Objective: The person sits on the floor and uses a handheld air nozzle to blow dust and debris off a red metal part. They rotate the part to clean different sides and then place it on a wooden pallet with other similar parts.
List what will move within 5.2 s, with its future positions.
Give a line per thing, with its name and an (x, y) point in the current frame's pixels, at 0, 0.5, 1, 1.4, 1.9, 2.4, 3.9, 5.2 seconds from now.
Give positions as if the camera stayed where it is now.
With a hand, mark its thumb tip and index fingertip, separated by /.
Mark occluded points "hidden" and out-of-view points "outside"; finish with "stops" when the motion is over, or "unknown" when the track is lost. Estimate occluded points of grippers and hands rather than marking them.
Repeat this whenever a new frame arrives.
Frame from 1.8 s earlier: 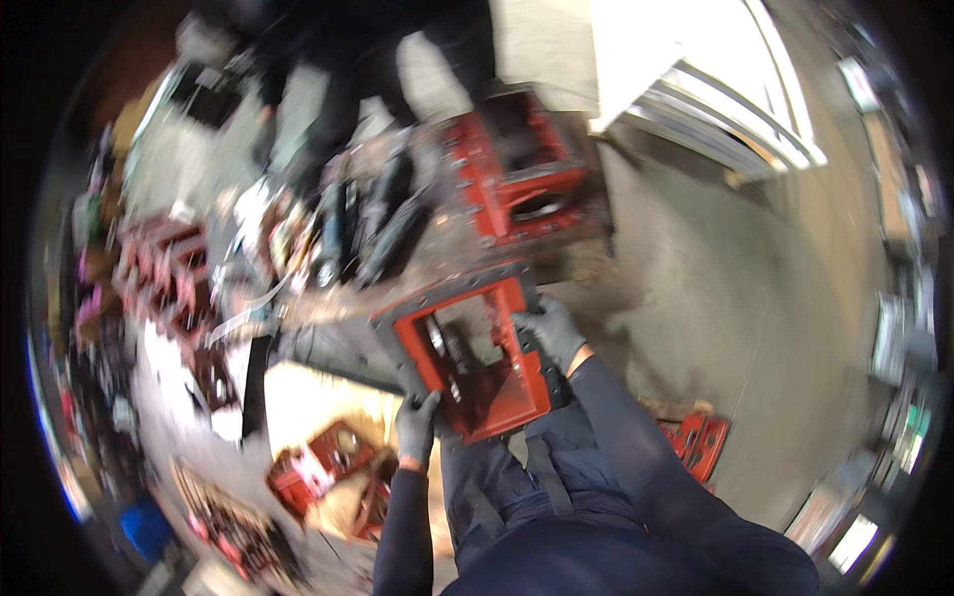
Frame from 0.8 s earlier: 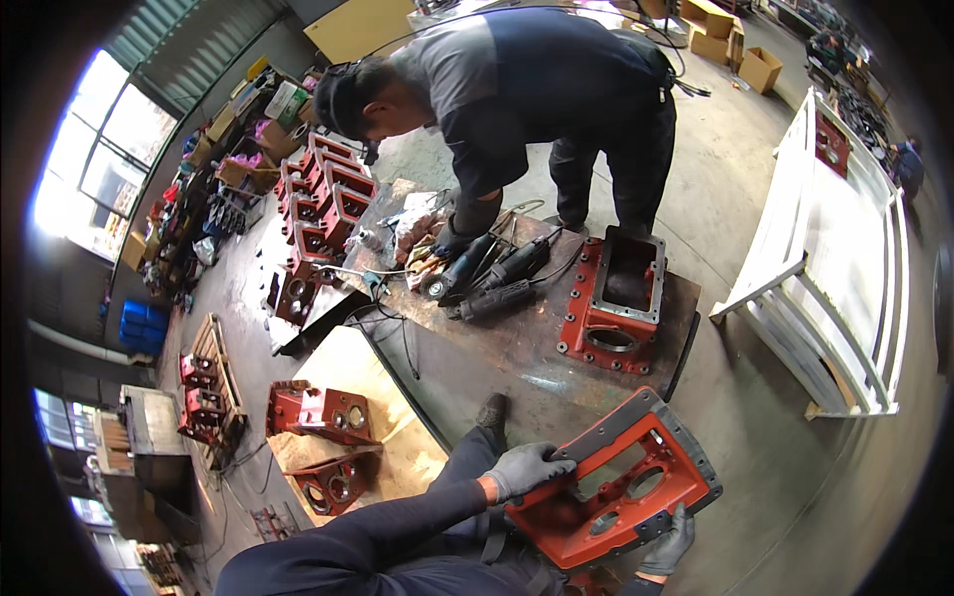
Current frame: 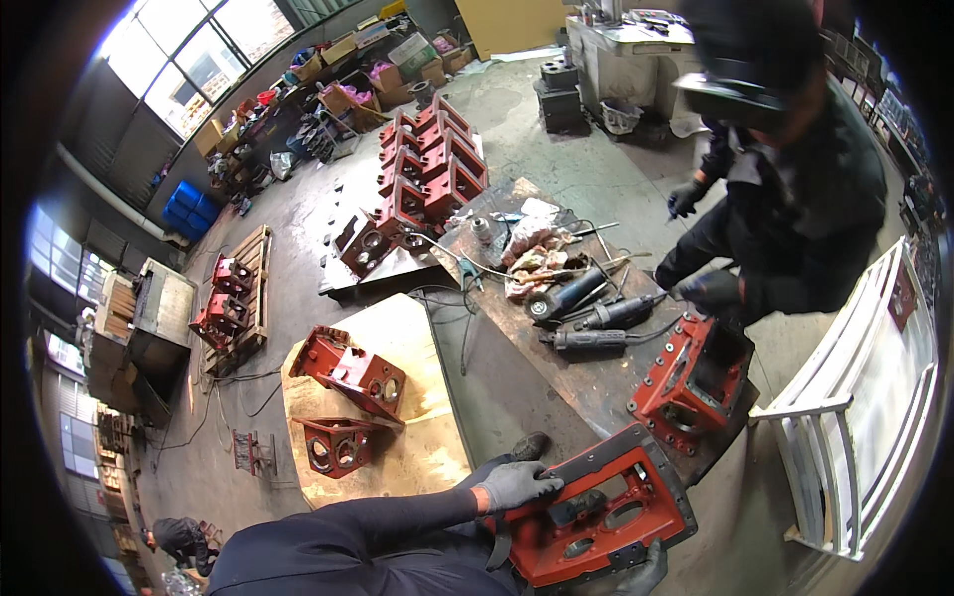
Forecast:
red cast metal housing with grey flange: (596, 511) (585, 481) (555, 490) (561, 491) (571, 466) (531, 452) (358, 515) (218, 589)
left hand: (560, 483)/(540, 480) (523, 469)/(514, 468) (502, 456)/(494, 462) (517, 447)/(505, 452) (509, 431)/(503, 436) (470, 478)/(479, 494) (380, 570)/(400, 569) outside
right hand: (654, 544)/(646, 537) (628, 520)/(628, 519) (622, 513)/(614, 514) (614, 533)/(610, 530) (641, 483)/(637, 481) (602, 405)/(602, 421) (340, 456)/(341, 462) (197, 558)/(205, 561)

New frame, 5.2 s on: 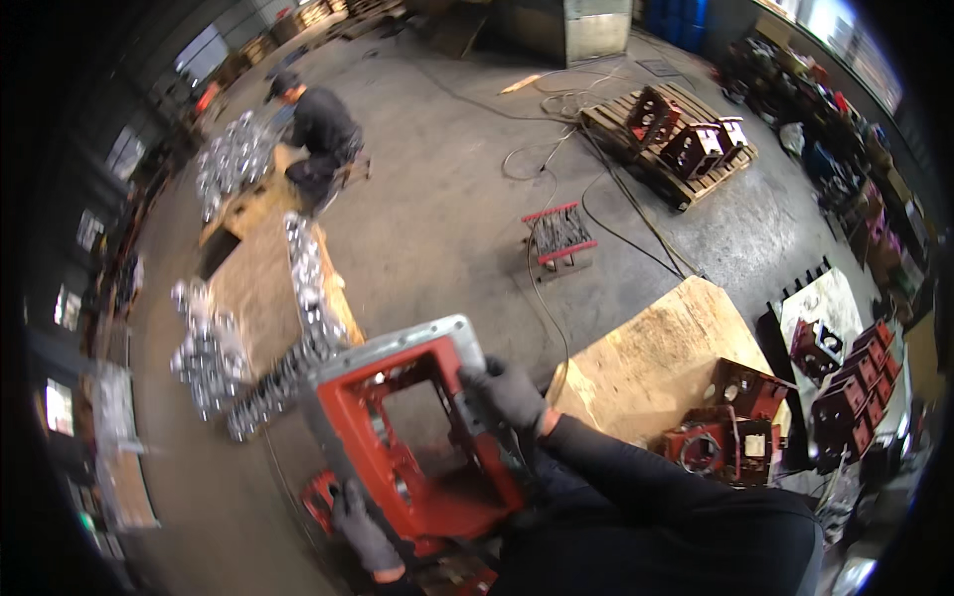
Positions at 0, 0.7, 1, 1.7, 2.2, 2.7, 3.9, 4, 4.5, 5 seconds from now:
red cast metal housing with grey flange: (417, 440) (448, 203) (514, 164) (717, 149) (784, 149) (817, 156) (873, 194) (877, 199) (884, 211) (886, 222)
left hand: (349, 484)/(363, 488) (381, 210)/(386, 228) (464, 146)/(460, 161) (683, 122)/(678, 129) (767, 128)/(762, 131) (801, 133)/(795, 137) (864, 177)/(860, 177) (868, 182)/(865, 181) (876, 195)/(872, 196) (877, 205)/(873, 207)
right hand: (461, 367)/(463, 378) (500, 166)/(500, 180) (574, 156)/(569, 169) (754, 166)/(749, 173) (813, 175)/(809, 178) (837, 176)/(833, 177) (887, 217)/(882, 217) (892, 219)/(886, 220) (898, 232)/(892, 230) (898, 241)/(893, 241)

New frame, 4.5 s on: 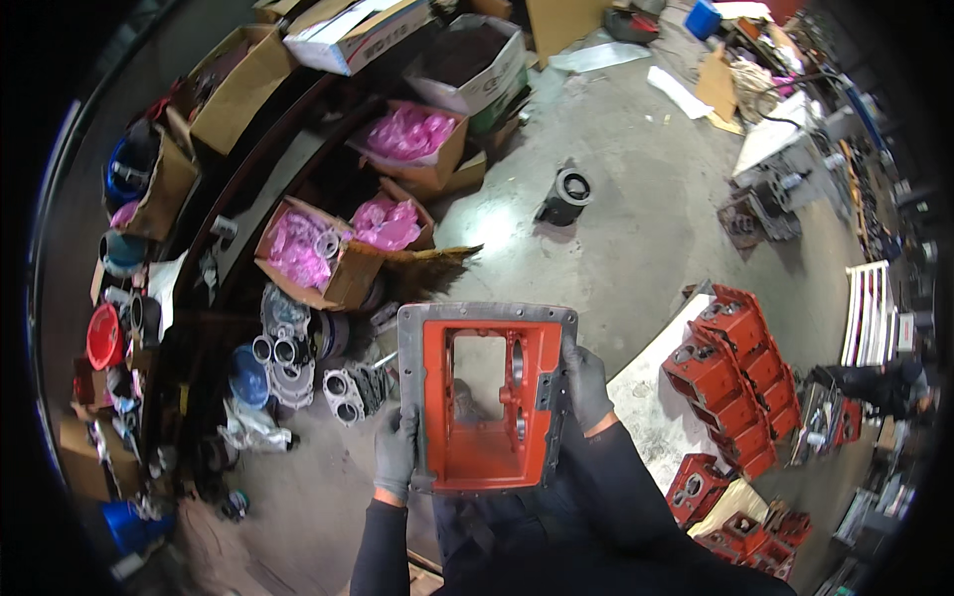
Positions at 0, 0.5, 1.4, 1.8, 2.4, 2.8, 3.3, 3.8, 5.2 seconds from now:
red cast metal housing with grey flange: (483, 396) (500, 356) (500, 337) (501, 344) (528, 359) (533, 477) outside outside outside
left hand: (411, 410)/(413, 416) (444, 397)/(451, 407) (453, 357)/(455, 370) (441, 375)/(445, 387) (514, 282)/(508, 290) (484, 418)/(483, 417) (572, 572)/(561, 567) outside outside
right hand: (570, 337)/(553, 356) (552, 275)/(545, 299) (539, 295)/(539, 287) (535, 301)/(535, 301) (586, 369)/(592, 362) (576, 512)/(580, 508) outside outside outside

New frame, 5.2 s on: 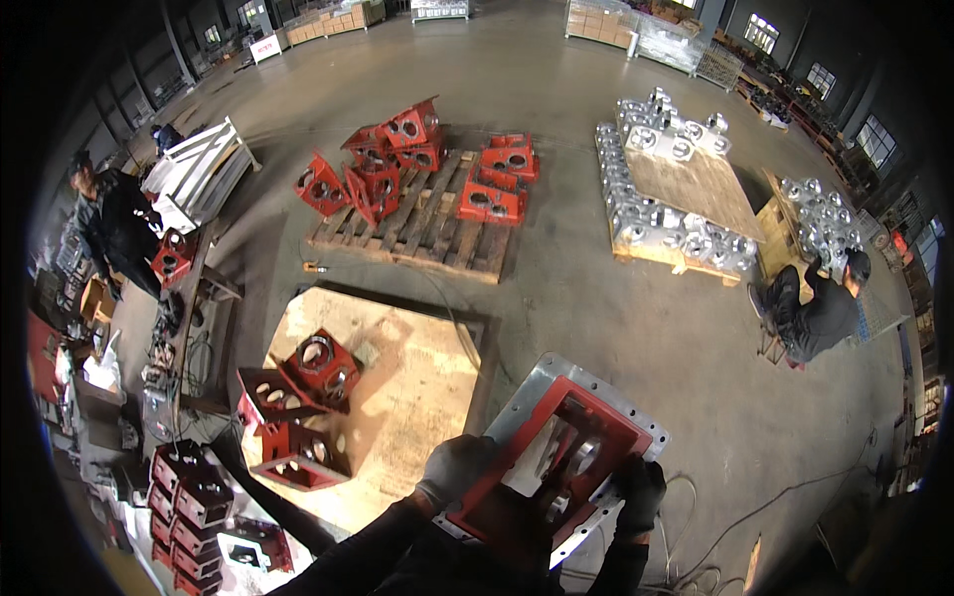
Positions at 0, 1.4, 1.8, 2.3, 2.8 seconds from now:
red cast metal housing with grey flange: (552, 462) (497, 210) (483, 239) (474, 239) (474, 240)
left hand: (492, 456)/(484, 454) (472, 237)/(478, 249) (469, 268)/(476, 276) (479, 280)/(481, 289) (548, 335)/(543, 341)
right hand: (633, 462)/(628, 469) (515, 182)/(516, 183) (481, 210)/(482, 212) (467, 200)/(462, 196) (504, 183)/(501, 185)

